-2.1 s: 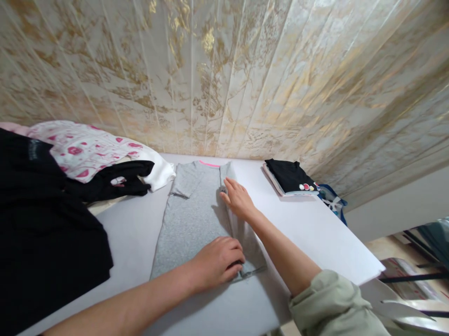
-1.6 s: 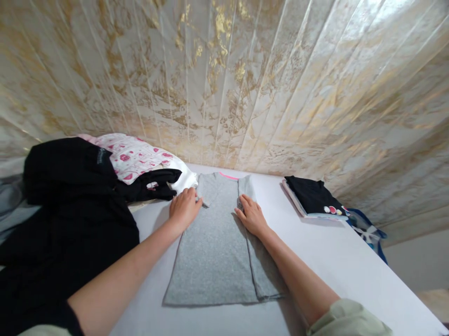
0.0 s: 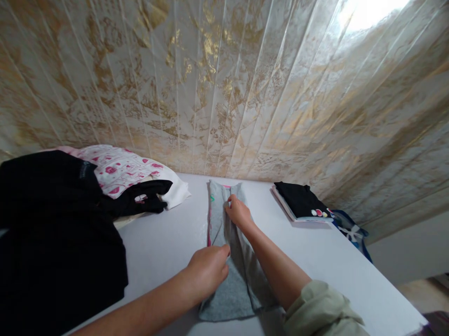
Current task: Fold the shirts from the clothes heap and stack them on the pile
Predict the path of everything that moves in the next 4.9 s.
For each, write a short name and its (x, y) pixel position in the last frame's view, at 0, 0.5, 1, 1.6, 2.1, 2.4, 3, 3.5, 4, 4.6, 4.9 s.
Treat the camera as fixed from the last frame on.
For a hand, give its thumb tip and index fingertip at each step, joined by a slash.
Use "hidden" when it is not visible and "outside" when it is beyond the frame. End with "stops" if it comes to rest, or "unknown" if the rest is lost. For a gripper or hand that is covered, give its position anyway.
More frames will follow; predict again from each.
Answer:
left hand: (224, 266)/(228, 261) (229, 282)/(237, 275) (227, 249)/(231, 237) (226, 247)/(229, 231) (227, 250)/(228, 231) (232, 266)/(233, 244) (239, 269)/(243, 259) (240, 279)/(244, 256) (243, 286)/(251, 274) (244, 286)/(249, 276) (244, 287)/(249, 279)
right hand: (229, 207)/(228, 202) (239, 209)/(238, 209) (242, 239)/(235, 236) (237, 216)/(234, 213) (232, 213)/(233, 215) (235, 217)/(234, 215) (252, 295)/(255, 288) (254, 301)/(254, 301) (255, 307)/(251, 301) (258, 287)/(254, 289) (248, 246)/(245, 231)

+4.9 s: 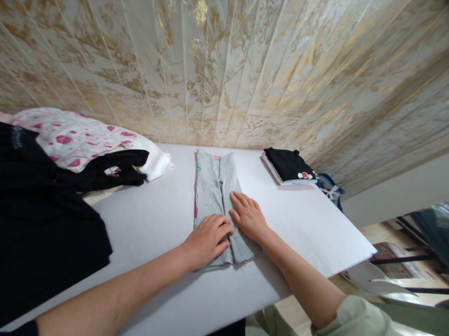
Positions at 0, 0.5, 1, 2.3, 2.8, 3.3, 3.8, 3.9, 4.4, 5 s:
left hand: (229, 243)/(233, 237) (229, 243)/(236, 236) (226, 230)/(233, 228) (214, 201)/(220, 198) (216, 203)/(220, 192) (217, 205)/(221, 195) (226, 228)/(231, 231) (227, 231)/(230, 235) (228, 234)/(231, 236) (233, 239)/(232, 244)
right hand: (234, 210)/(231, 197) (224, 183)/(222, 180) (245, 195)/(241, 189) (233, 217)/(229, 216) (219, 183)/(220, 184) stops

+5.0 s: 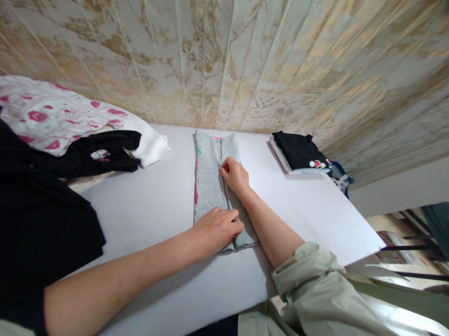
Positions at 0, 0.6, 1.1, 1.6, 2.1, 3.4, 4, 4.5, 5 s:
left hand: (234, 232)/(233, 236) (226, 210)/(223, 191) stops
right hand: (223, 169)/(222, 169) (218, 170)/(213, 159) (216, 171)/(211, 161) (224, 160)/(221, 155) (221, 143)/(222, 141) (199, 142)/(193, 137) (222, 143)/(223, 143) (221, 141)/(220, 143) (236, 136)/(231, 133)

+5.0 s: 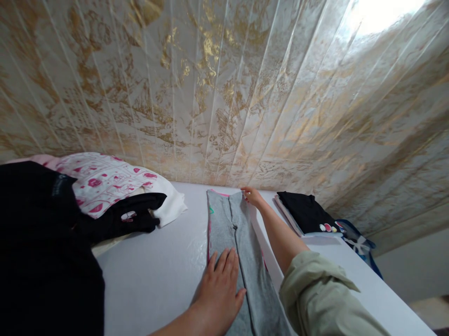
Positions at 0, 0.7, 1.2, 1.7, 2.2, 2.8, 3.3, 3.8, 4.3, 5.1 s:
gray shirt with pink collar: (236, 259) (235, 257) (236, 257) (236, 262) (226, 276) (220, 272) (220, 272) (218, 273) (223, 273) (224, 276)
left hand: (244, 288)/(238, 257) (243, 287)/(239, 257) (242, 287)/(239, 257) (245, 288)/(239, 258) (229, 218)/(230, 218) (240, 205)/(240, 206) (240, 208)/(239, 208) (244, 208)/(240, 211) (245, 208)/(239, 212) (217, 203)/(221, 203)
right hand: (246, 194)/(241, 191) (245, 195)/(242, 196) (239, 197)/(236, 196) (234, 208)/(238, 199) (228, 227)/(236, 214) stops

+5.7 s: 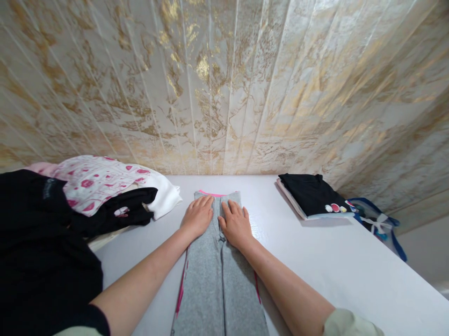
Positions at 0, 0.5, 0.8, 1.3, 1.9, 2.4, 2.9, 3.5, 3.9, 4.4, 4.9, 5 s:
left hand: (210, 210)/(215, 200) (210, 212)/(218, 203) (210, 200)/(214, 198) (211, 198)/(213, 198) (211, 197)/(214, 197) (212, 194)/(213, 195) (210, 199)/(214, 201) (216, 206)/(218, 201) (216, 205)/(219, 201) (211, 202)/(217, 199) (212, 204)/(218, 202) (214, 212)/(220, 210)
right hand: (220, 217)/(223, 203) (221, 218)/(221, 204) (223, 214)/(221, 208) (226, 197)/(221, 196) (224, 199)/(221, 198) (223, 200)/(221, 198) (226, 198)/(221, 197) (229, 197)/(223, 191) (229, 198)/(225, 197) (223, 198)/(217, 196) stops

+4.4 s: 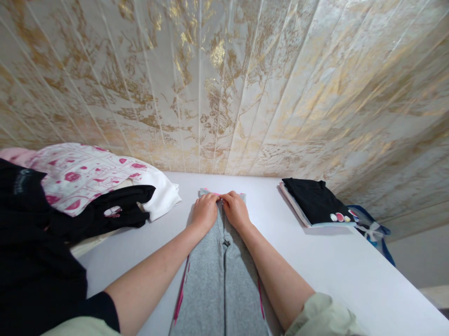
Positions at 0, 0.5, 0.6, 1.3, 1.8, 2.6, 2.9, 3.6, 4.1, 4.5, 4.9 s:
gray shirt with pink collar: (223, 262) (223, 265) (221, 269) (223, 279) (224, 279) (224, 278) (224, 276) (225, 275) (224, 274) (223, 281) (219, 282)
left hand: (213, 203)/(220, 201) (215, 206)/(220, 204) (217, 215)/(223, 213) (227, 264)/(232, 254) (229, 262)/(235, 265) (228, 264)/(231, 245) (227, 263)/(230, 243) (228, 263)/(230, 246) (222, 257)/(228, 241) (215, 251)/(222, 236) (206, 242)/(220, 233)
right hand: (226, 200)/(219, 198) (224, 201)/(218, 196) (224, 201)/(219, 197) (225, 201)/(219, 197) (224, 202)/(219, 196) (235, 210)/(227, 203) (226, 220)/(222, 208) (220, 219)/(215, 207) (221, 216)/(217, 200) (215, 216)/(215, 200) (230, 223)/(226, 210)

